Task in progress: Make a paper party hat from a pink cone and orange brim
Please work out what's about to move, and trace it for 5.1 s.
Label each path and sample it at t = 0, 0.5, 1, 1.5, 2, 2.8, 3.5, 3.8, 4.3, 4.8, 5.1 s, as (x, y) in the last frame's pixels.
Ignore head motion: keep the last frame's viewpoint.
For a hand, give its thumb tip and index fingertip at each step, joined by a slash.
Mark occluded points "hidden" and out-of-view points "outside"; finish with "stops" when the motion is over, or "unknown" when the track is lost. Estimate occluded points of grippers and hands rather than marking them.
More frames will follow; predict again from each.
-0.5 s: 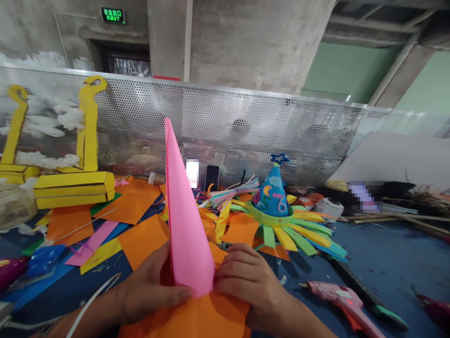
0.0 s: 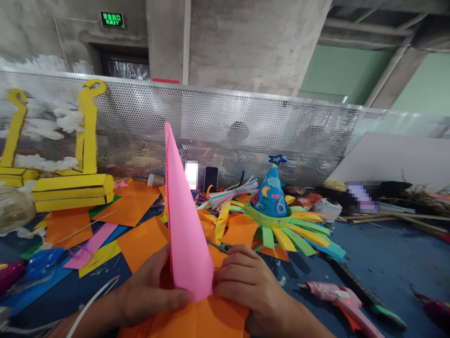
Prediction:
pink paper cone: (186, 231) (182, 225) (185, 226) (177, 208) (157, 212) (159, 224) (165, 231) (165, 232) (165, 228) stops
orange scalloped paper brim: (200, 312) (199, 308) (198, 313) (190, 301) (194, 304) (193, 317) (194, 318) (194, 322) (191, 322) (186, 327) (188, 327)
left hand: (190, 297)/(198, 254) (191, 290)/(196, 252) (193, 294)/(197, 255) (194, 272)/(185, 242) (180, 280)/(184, 250) (178, 278)/(184, 254) (172, 273)/(179, 250) (171, 282)/(183, 254) (168, 271)/(178, 248) (171, 271)/(178, 250) (166, 271)/(178, 245)
right hand: (233, 298)/(213, 295) (228, 294)/(208, 293) (227, 296)/(209, 295) (222, 285)/(200, 288) (232, 274)/(212, 267) (223, 287)/(206, 285) (224, 286)/(207, 282) (222, 290)/(207, 288) (222, 286)/(203, 280) (220, 290)/(201, 283) (222, 288)/(204, 280)

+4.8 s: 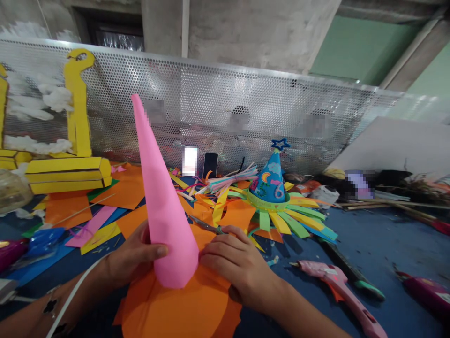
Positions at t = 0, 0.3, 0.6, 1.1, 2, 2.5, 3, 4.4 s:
pink paper cone: (163, 211) (163, 208) (164, 208) (156, 210) (154, 201) (156, 207) (139, 196) (164, 218)
left hand: (170, 250)/(177, 231) (165, 250)/(177, 226) (164, 260)/(182, 237) (164, 259)/(179, 231) (162, 254)/(177, 233) (151, 257)/(179, 221) (148, 262)/(168, 229) (156, 237)/(171, 224)
right hand: (217, 267)/(199, 261) (219, 265)/(201, 258) (218, 266)/(203, 266) (215, 274)/(198, 273) (213, 269)/(195, 269) (221, 271)/(198, 264) (222, 269)/(201, 260) (221, 265)/(209, 261)

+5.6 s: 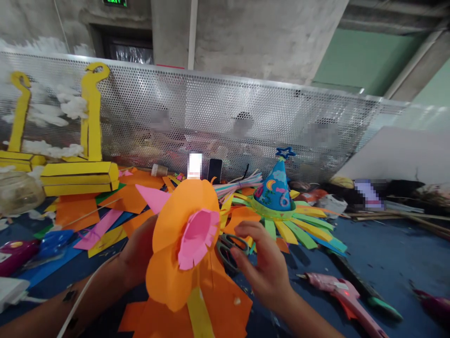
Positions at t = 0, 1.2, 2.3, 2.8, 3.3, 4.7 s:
pink paper cone: (158, 201) (153, 222) (187, 238) (178, 208) (184, 216) (181, 233)
orange scalloped paper brim: (176, 239) (232, 273) (214, 279) (179, 259) (191, 264) (226, 266)
left hand: (168, 215)/(187, 222) (172, 255)/(180, 238) (177, 251)/(195, 245) unknown
right hand: (235, 244)/(235, 233) (237, 260)/(234, 263) (238, 262)/(242, 264) (233, 245)/(234, 252) (233, 250)/(237, 254) (233, 254)/(239, 258)

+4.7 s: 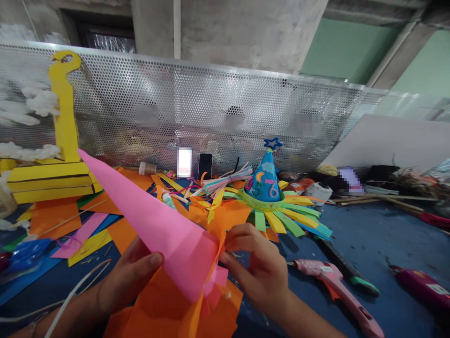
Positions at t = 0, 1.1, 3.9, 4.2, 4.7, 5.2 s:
pink paper cone: (165, 233) (163, 223) (175, 284) (158, 286) (162, 276) (157, 211)
orange scalloped paper brim: (213, 263) (193, 255) (224, 231) (225, 236) (225, 237) (233, 232)
left hand: (156, 251)/(167, 231) (163, 235)/(177, 227) unknown
right hand: (219, 250)/(225, 254) (219, 248)/(212, 242) (221, 243)/(215, 233) (222, 237)/(214, 231) (218, 252)/(211, 232) (237, 221)/(229, 213)

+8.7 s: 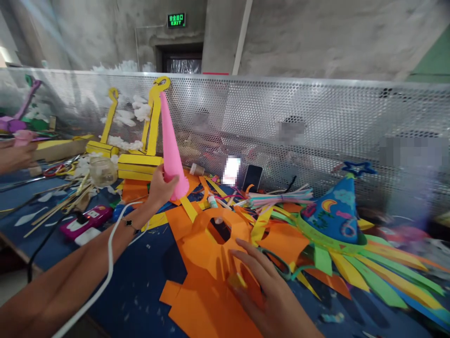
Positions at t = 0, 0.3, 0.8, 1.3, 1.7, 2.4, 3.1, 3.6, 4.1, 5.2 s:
pink paper cone: (172, 160) (176, 168) (180, 163) stops
orange scalloped paper brim: (214, 242) (214, 242) (214, 242) (213, 233) (213, 209) (218, 203) (224, 213) (246, 278) (238, 300) (230, 309)
green-handled scissors: (276, 261) (276, 261) (276, 261) (267, 256) (261, 258) (258, 244) (243, 231) stops
left hand: (178, 176)/(171, 169) (180, 183)/(171, 173) (200, 211)/(198, 193) (211, 261)/(225, 249) (207, 225)/(213, 212) (204, 232)/(219, 209) (207, 241)/(223, 217) (216, 325)/(244, 296) outside/(224, 329) (209, 337)/(243, 298)
right hand: (240, 280)/(229, 253) (239, 284)/(227, 259) (279, 256)/(278, 259) (271, 268)/(276, 267) (272, 277)/(275, 279) (266, 263)/(269, 270) (257, 270)/(250, 258) (264, 272)/(254, 249) (290, 329)/(247, 296) outside

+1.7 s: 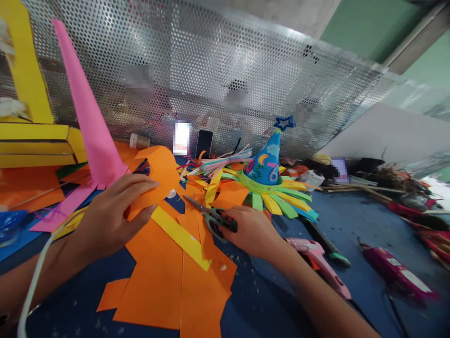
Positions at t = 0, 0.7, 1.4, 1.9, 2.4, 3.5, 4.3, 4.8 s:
orange scalloped paper brim: (156, 183) (159, 175) (169, 185) (200, 241) (194, 262) (188, 270) (187, 265) (165, 288)
green-handled scissors: (213, 218) (211, 205) (197, 196) (195, 194) (195, 194) (195, 194) (195, 194) hidden
light pink glue gun: (311, 252) (311, 252) (311, 252) (311, 252) (311, 252) (318, 260) (241, 229) (153, 193)
left hand: (152, 203)/(158, 186) (146, 213)/(161, 182) (154, 222)/(169, 190) (171, 300)/(198, 259) (168, 331)/(181, 295) (170, 301)/(199, 256) (186, 282)/(196, 253) (186, 245)/(191, 231)
right hand: (224, 227)/(227, 226) (219, 217)/(222, 221) (212, 226)/(206, 218) (216, 228)/(206, 212) (237, 261)/(203, 253) (294, 254)/(291, 256) unknown

